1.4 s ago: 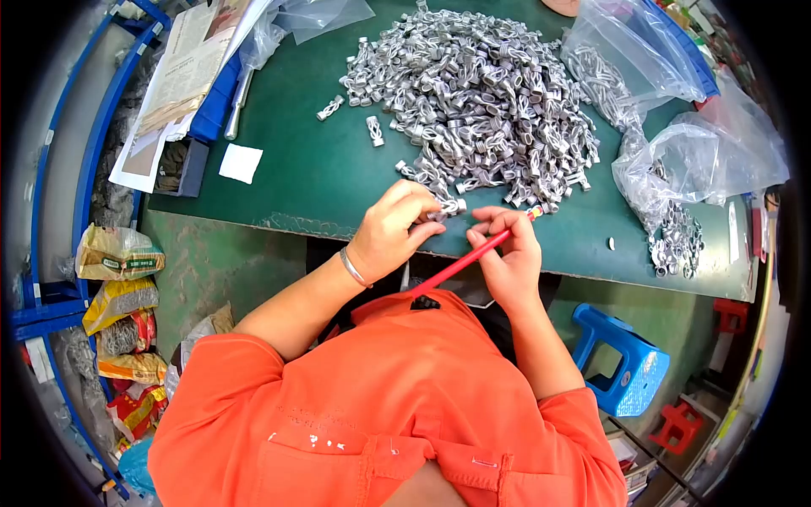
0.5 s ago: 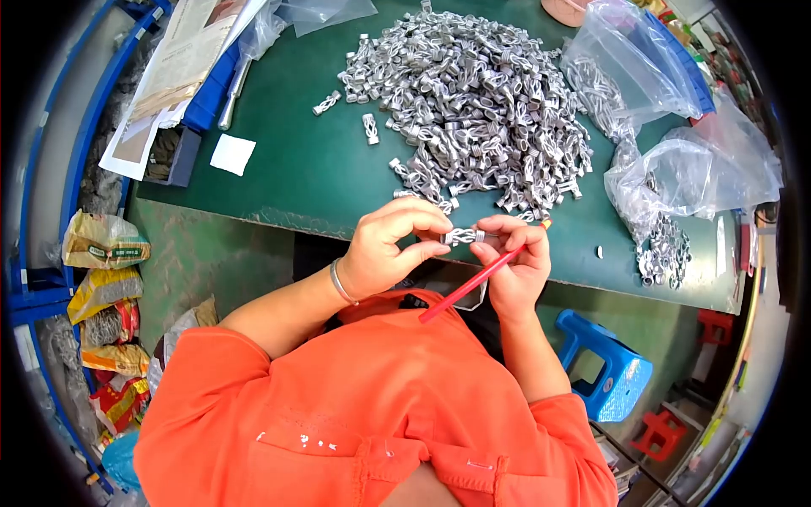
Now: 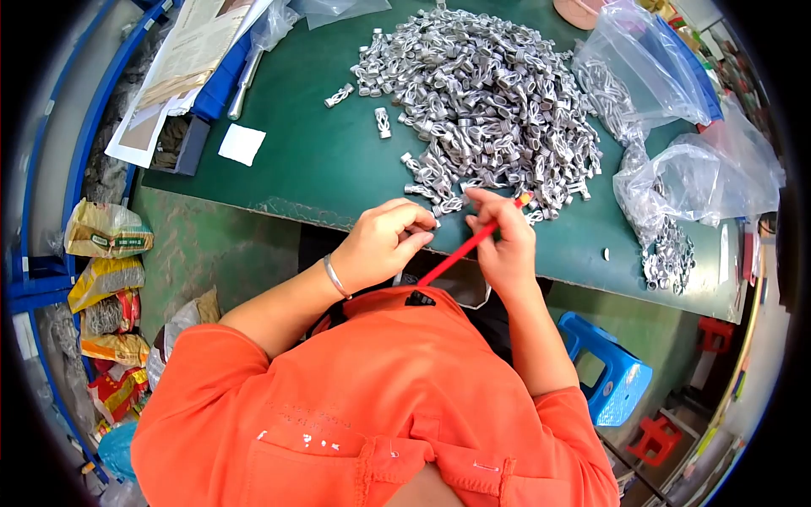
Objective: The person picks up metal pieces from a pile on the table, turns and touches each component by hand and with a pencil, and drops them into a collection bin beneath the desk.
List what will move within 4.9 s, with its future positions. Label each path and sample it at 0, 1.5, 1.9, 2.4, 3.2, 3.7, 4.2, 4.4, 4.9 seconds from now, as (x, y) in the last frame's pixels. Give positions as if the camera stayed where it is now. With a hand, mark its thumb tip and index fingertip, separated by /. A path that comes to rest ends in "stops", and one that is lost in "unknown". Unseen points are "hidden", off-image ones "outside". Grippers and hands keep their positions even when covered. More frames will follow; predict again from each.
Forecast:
red pencil: (471, 243) (480, 291) (459, 262) (478, 280) (492, 283) (468, 247) (482, 268) (484, 277) (489, 290)
openwork metal piece: hidden (428, 216) (440, 228) (455, 232) (465, 244) hidden hidden hidden hidden
openwork metal piece: hidden (449, 197) (449, 197) (449, 197) (449, 197) (449, 197) (449, 224) (450, 239) (464, 269)
left hand: (425, 235)/(431, 225) (411, 215)/(421, 203) (421, 226)/(424, 213) (432, 238)/(435, 218) (442, 252)/(447, 233) (428, 245)/(427, 236) (433, 229)/(436, 212) (443, 246)/(443, 226) (412, 199)/(413, 185)
right hand: (474, 219)/(484, 218) (469, 255)/(490, 260) (451, 238)/(472, 238) (471, 242)/(496, 253) (478, 258)/(513, 251) (461, 219)/(481, 217) (472, 226)/(494, 230) (468, 241)/(489, 234) (473, 264)/(496, 261)

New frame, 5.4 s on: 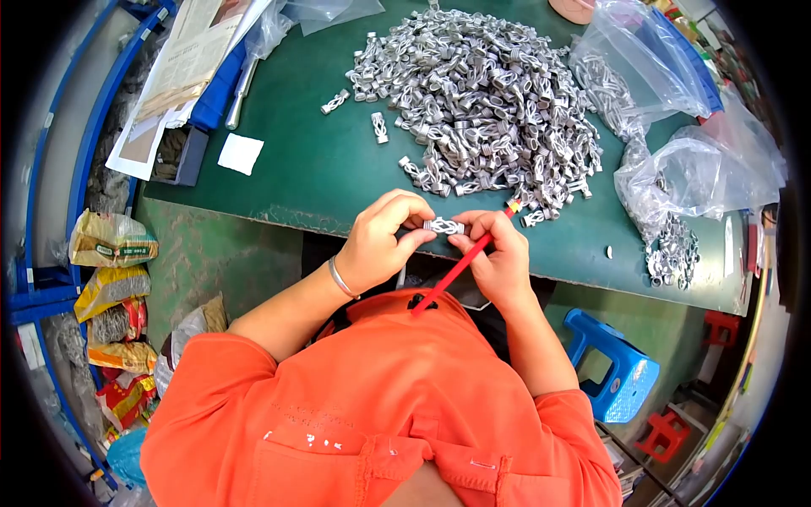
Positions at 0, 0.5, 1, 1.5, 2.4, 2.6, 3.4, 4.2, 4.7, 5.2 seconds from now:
red pencil: (466, 259) (487, 280) (483, 298) (479, 273) (496, 285) (498, 303) (494, 281) (501, 288) (491, 277) (498, 287)
openwork metal piece: (444, 227) (461, 238) (447, 274) hidden hidden hidden hidden hidden hidden hidden
openwork metal piece: hidden hidden hidden (448, 216) (467, 243) (464, 271) hidden hidden hidden hidden
openwork metal piece: hidden hidden hidden hidden hidden (451, 214) (458, 219) (476, 255) hidden hidden
openwork metal piece: hidden hidden hidden hidden hidden hidden hidden (455, 214) (459, 213) (475, 240)
left hand: (428, 231)/(426, 217) (444, 249)/(440, 233) (415, 184)/(414, 163) (435, 196)/(434, 190) (448, 250)/(449, 231) (444, 255)/(444, 238) (450, 208)/(451, 196) (450, 263)/(457, 250) (442, 216)/(450, 207) (439, 215)/(455, 219)
right hand: (455, 237)/(476, 235) (473, 248)/(501, 243) (469, 270)/(492, 269) (471, 241)/(488, 244) (480, 257)/(515, 253) (475, 282)/(510, 273) (486, 245)/(508, 250) (484, 263)/(514, 259) (485, 249)/(500, 254) (489, 246)/(513, 245)

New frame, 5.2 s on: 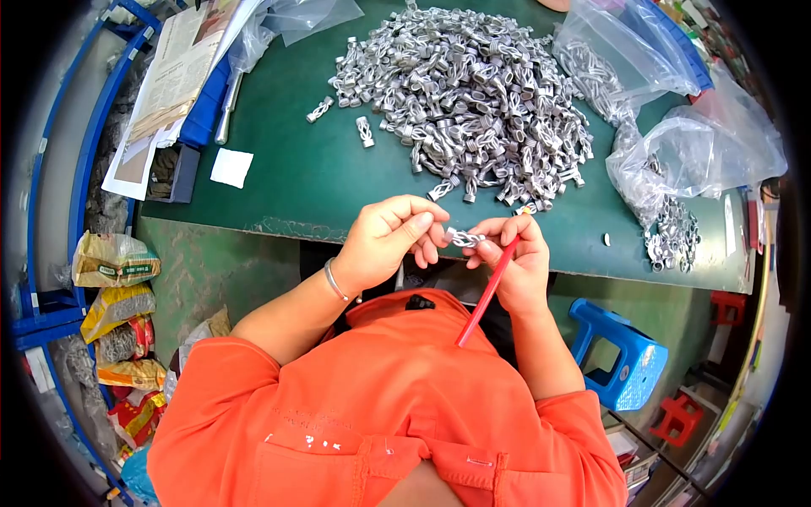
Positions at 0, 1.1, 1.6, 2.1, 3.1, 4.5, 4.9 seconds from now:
red pencil: (492, 283) (494, 275) (485, 275) (474, 230) (487, 297) (467, 297) (473, 310)
openwork metal piece: (442, 189) (461, 236) hidden hidden hidden hidden hidden
openwork metal piece: hidden hidden hidden (464, 198) (463, 263) hidden hidden
openwork metal piece: hidden hidden hidden hidden hidden (446, 260) (444, 281)
left hand: (426, 215)/(443, 217) (436, 224)/(441, 223) (431, 207)/(437, 187) (430, 193)/(433, 170) (449, 276)/(444, 266) (439, 271)/(442, 247) (424, 277)/(422, 255)
right hand: (480, 242)/(504, 239) (481, 231)/(498, 228) (475, 250)/(495, 251) (475, 206)/(489, 208) (471, 264)/(495, 260) (454, 267)/(472, 274) (454, 284)/(479, 290)

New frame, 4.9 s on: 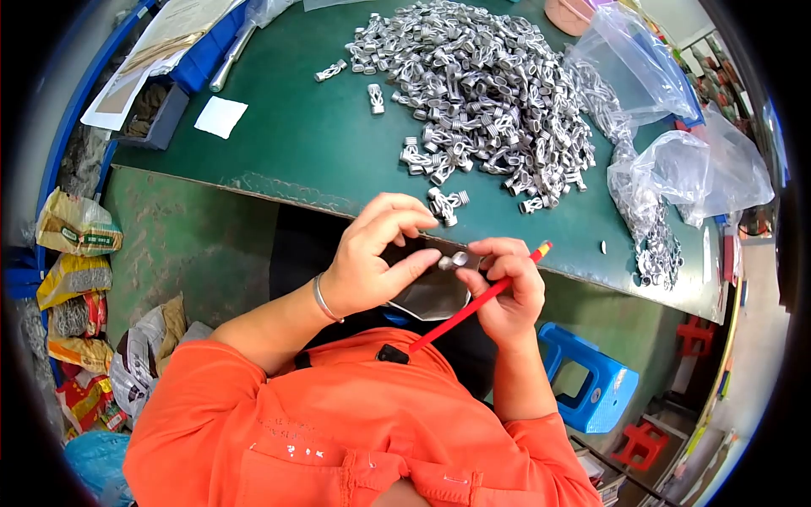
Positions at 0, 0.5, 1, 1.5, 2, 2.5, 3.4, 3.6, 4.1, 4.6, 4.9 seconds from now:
red pencil: (482, 299) (463, 266) (472, 294) (472, 291) (475, 270) (477, 299) (501, 282) (501, 293) (487, 288) (463, 252) (453, 238)
openwork metal piece: (442, 207) (444, 218) (447, 253) (436, 264) hidden hidden hidden hidden hidden hidden hidden
openwork metal piece: (455, 202) (455, 202) (455, 202) (455, 202) (458, 213) (454, 257) hidden hidden hidden hidden hidden
openwork metal piece: hidden hidden hidden hidden hidden hidden (464, 220) (459, 237) (460, 245) hidden hidden
left hand: (430, 255)/(434, 226) (413, 234)/(411, 200) (434, 273)/(436, 245) (412, 250)/(415, 241) (414, 241)/(418, 207) (419, 259)/(434, 266) (443, 234)/(449, 207) (442, 244)/(444, 221) (438, 262)/(440, 242) (424, 252)/(419, 241) (409, 228)/(403, 193)
right hand: (460, 269)/(491, 275) (451, 230)/(477, 237) (463, 256)/(489, 258) (460, 256)/(491, 265) (481, 219)/(499, 225) (468, 263)/(492, 273) (486, 236)/(514, 233) (482, 244)/(506, 242) (470, 257)/(508, 253) (452, 223)/(477, 227) (452, 197)/(470, 210)

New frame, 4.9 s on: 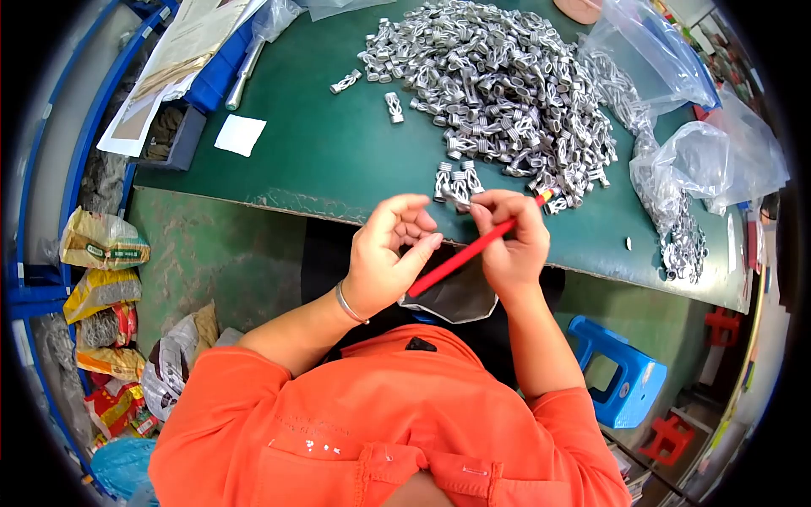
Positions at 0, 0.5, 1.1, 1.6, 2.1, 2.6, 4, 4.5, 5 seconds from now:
red pencil: (479, 246) (493, 288) (482, 245) (502, 285) (494, 292) (495, 293) (454, 234) (519, 287) (509, 303)
openwork metal piece: (460, 198) (463, 246) hidden hidden hidden hidden hidden hidden hidden
openwork metal piece: (459, 183) (459, 183) (459, 183) (460, 231) (462, 245) (466, 250) hidden hidden hidden
openwork metal piece: (442, 181) (442, 181) (442, 181) (442, 181) (442, 181) (442, 181) (443, 182) (457, 239) (475, 255)
left hand: (435, 238)/(427, 203) (443, 253)/(448, 231) (434, 256)/(435, 247) (440, 243)/(443, 215) (444, 254)/(447, 228) (444, 256)/(445, 239) (427, 254)/(424, 250) (439, 247)/(442, 222) (448, 266)/(450, 247)
right hand: (476, 205)/(494, 218) (476, 249)/(505, 250) (473, 216)/(496, 218) (488, 232)/(511, 237) (471, 262)/(508, 271) (474, 265)/(513, 271) (445, 207)/(459, 202) (484, 234)/(506, 240) (489, 271)/(524, 267)

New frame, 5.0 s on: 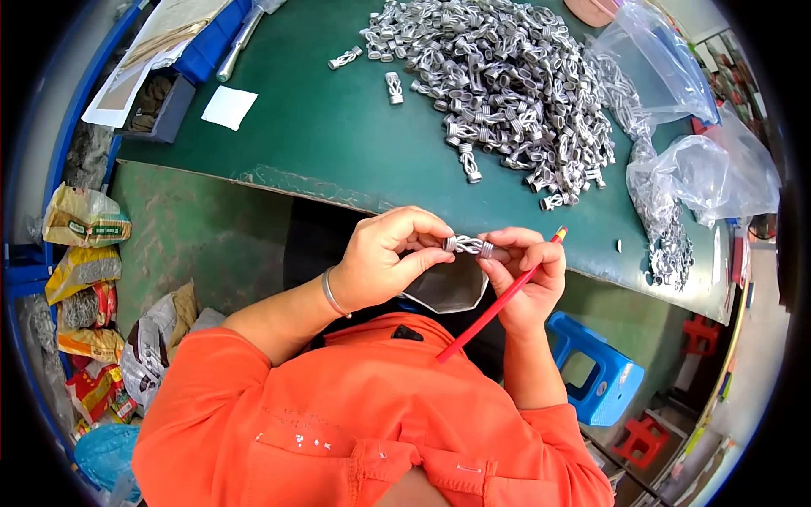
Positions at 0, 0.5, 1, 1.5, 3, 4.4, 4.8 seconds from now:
red pencil: (503, 298) (485, 204) (483, 264) (543, 252) (649, 249) (524, 243) (501, 255)
openwork metal piece: (469, 164) (470, 163) (448, 218) (448, 207) (670, 180) hidden hidden
openwork metal piece: hidden hidden hidden hidden hidden (512, 202) (478, 203)
openwork metal piece: hidden hidden hidden hidden hidden (468, 183) (447, 182)
left hand: (441, 256)/(445, 237) (433, 241)/(434, 228) (439, 228)/(440, 208) (439, 224)/(440, 206) (440, 210)/(446, 192) (445, 173)/(451, 167) (440, 207)/(442, 178)
right hand: (484, 264)/(520, 262) (478, 184)/(491, 178) (467, 224)/(489, 225) (490, 211)/(494, 221) (660, 198)/(665, 234) (523, 208)/(533, 205) (496, 211)/(513, 217)

